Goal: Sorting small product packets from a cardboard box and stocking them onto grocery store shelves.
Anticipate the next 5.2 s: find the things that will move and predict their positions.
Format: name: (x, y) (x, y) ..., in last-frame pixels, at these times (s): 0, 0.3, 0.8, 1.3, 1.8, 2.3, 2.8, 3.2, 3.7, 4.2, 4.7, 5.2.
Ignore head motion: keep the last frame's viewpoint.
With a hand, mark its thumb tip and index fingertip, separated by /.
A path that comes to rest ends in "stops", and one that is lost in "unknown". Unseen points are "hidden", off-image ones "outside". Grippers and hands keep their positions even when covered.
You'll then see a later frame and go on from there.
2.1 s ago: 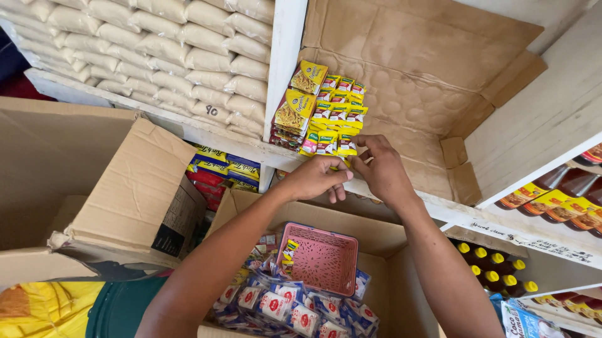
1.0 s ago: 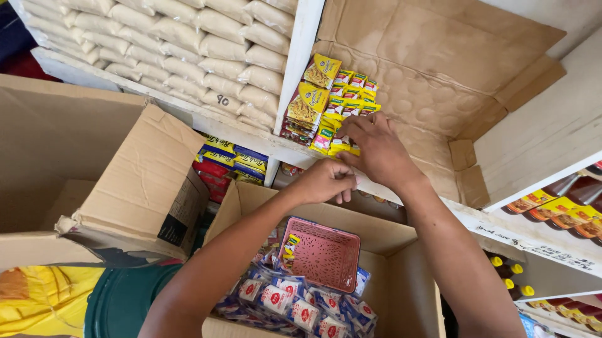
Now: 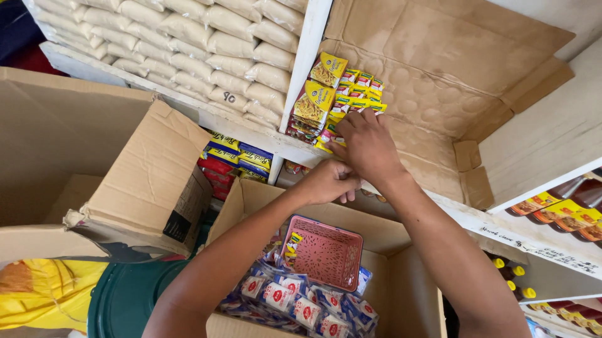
yellow Knorr seasoning packet: (337, 141) (338, 143) (343, 146) (347, 147) (348, 149) (345, 151) hidden hidden hidden (352, 136) stops
yellow Knorr seasoning packet: hidden hidden hidden hidden hidden hidden hidden hidden hidden (345, 177) (337, 241) (319, 275)
left hand: (361, 182)/(358, 190) (360, 181)/(359, 189) (361, 179)/(358, 189) (363, 180)/(359, 189) (363, 184)/(359, 193) (362, 188)/(354, 196) (363, 196)/(349, 197) (360, 175)/(348, 194) (357, 173)/(347, 195) (354, 185)/(341, 191) (334, 245)/(328, 242) (314, 267)/(317, 264)
right hand: (332, 147)/(342, 130) (333, 149)/(344, 133) (343, 149)/(350, 135) (348, 150)/(356, 137) (354, 141)/(359, 131) (350, 152)/(349, 139) (328, 158)/(328, 145) (328, 144)/(335, 133) (330, 143)/(333, 128) (364, 201)/(371, 220) (335, 228)/(324, 230) (333, 283)/(331, 280)

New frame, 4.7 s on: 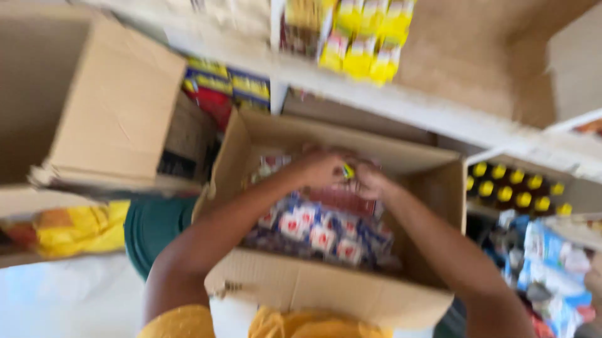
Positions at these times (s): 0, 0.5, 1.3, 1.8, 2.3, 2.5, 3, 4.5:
yellow Knorr seasoning packet: (348, 172) (331, 205) (338, 169) (380, 58) outside outside outside outside
left hand: (344, 177)/(337, 174) (325, 198)/(328, 195) (335, 185)/(327, 194) (354, 88)/(354, 97) outside outside outside (343, 164)/(339, 158)
right hand: (345, 157)/(334, 161) (346, 212)/(344, 208) (349, 162)/(347, 167) (401, 48)/(399, 62) outside outside outside (361, 186)/(362, 187)

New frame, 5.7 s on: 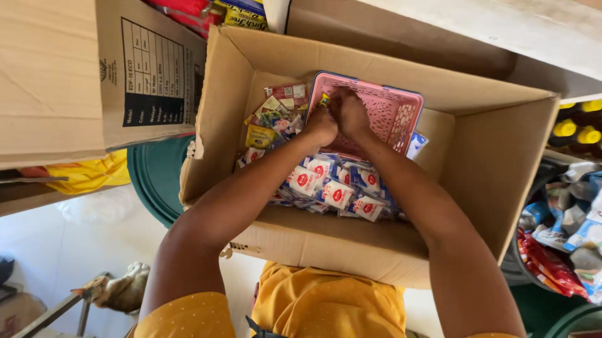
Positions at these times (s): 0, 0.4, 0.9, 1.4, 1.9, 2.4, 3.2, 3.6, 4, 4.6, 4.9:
yellow Knorr seasoning packet: (325, 100) (330, 114) (387, 107) hidden hidden hidden outside stops
yellow Knorr seasoning packet: (314, 126) (314, 126) (314, 126) (314, 126) (314, 126) (314, 126) (314, 126) (322, 126) (330, 126) (341, 126) (368, 109)
left hand: (333, 120)/(339, 112) (332, 123)/(336, 115) (380, 125)/(378, 131) outside outside outside outside (332, 101)/(327, 101) (319, 121)/(320, 121) (335, 112)/(332, 102) (360, 103)/(358, 104)
right hand: (332, 102)/(334, 95) (340, 115)/(337, 110) (408, 102)/(404, 108) unknown

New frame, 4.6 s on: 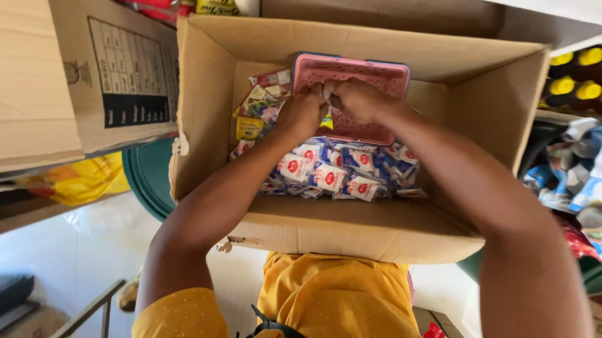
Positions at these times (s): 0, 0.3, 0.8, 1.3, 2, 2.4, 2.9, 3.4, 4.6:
yellow Knorr seasoning packet: (326, 117) (348, 97) (363, 89) outside outside outside outside hidden hidden
left hand: (320, 104)/(315, 95) (341, 93)/(340, 94) (353, 103)/(350, 109) (416, 7)/(401, 36) outside outside (340, 97)/(338, 86) (313, 75)/(313, 65) (285, 102)/(292, 89)
right hand: (333, 100)/(331, 105) (351, 101)/(354, 91) (377, 80)/(373, 85) outside outside unknown

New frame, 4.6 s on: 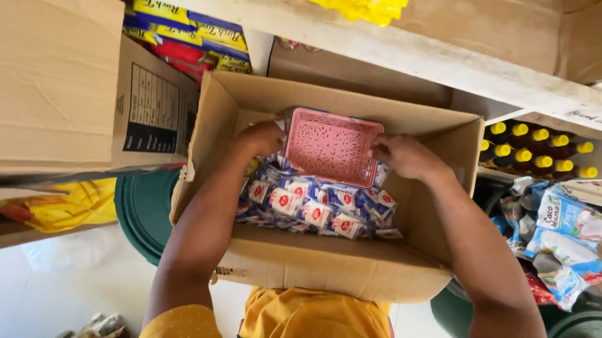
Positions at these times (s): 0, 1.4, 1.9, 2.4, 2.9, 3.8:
strip of white, blue and red sachets: (315, 213) (342, 165) (342, 166) (329, 152) (291, 147) (279, 154)
left hand: (282, 145)/(289, 136) (312, 172)/(305, 165) (332, 168)/(339, 148) (300, 156)/(303, 145) (287, 139)/(285, 124) (373, 196)/(380, 169)
right hand: (372, 151)/(374, 146) (380, 164)/(378, 161) (371, 171)/(366, 166) (375, 156)/(377, 146) (404, 167)/(399, 163) (395, 163)/(406, 158)

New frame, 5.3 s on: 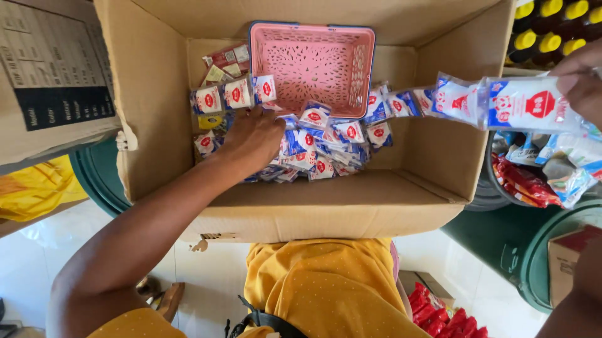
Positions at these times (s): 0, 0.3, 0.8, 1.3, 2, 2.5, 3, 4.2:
strip of white, blue and red sachets: (499, 103) (469, 123) (350, 135) (341, 156) (361, 150) (373, 153) (391, 62) outside
left hand: (271, 141)/(273, 129) (305, 149)/(304, 118) (339, 134)/(334, 122) (316, 168)/(313, 142) (331, 150)/(325, 151) (335, 148)/(333, 140) (393, 56)/(371, 64) outside
right hand: (558, 77)/(556, 81) (503, 102)/(492, 95) (368, 113)/(368, 116) (342, 157)/(330, 139) (350, 143)/(348, 142) (356, 143)/(347, 129) (413, 19)/(406, 22) outside

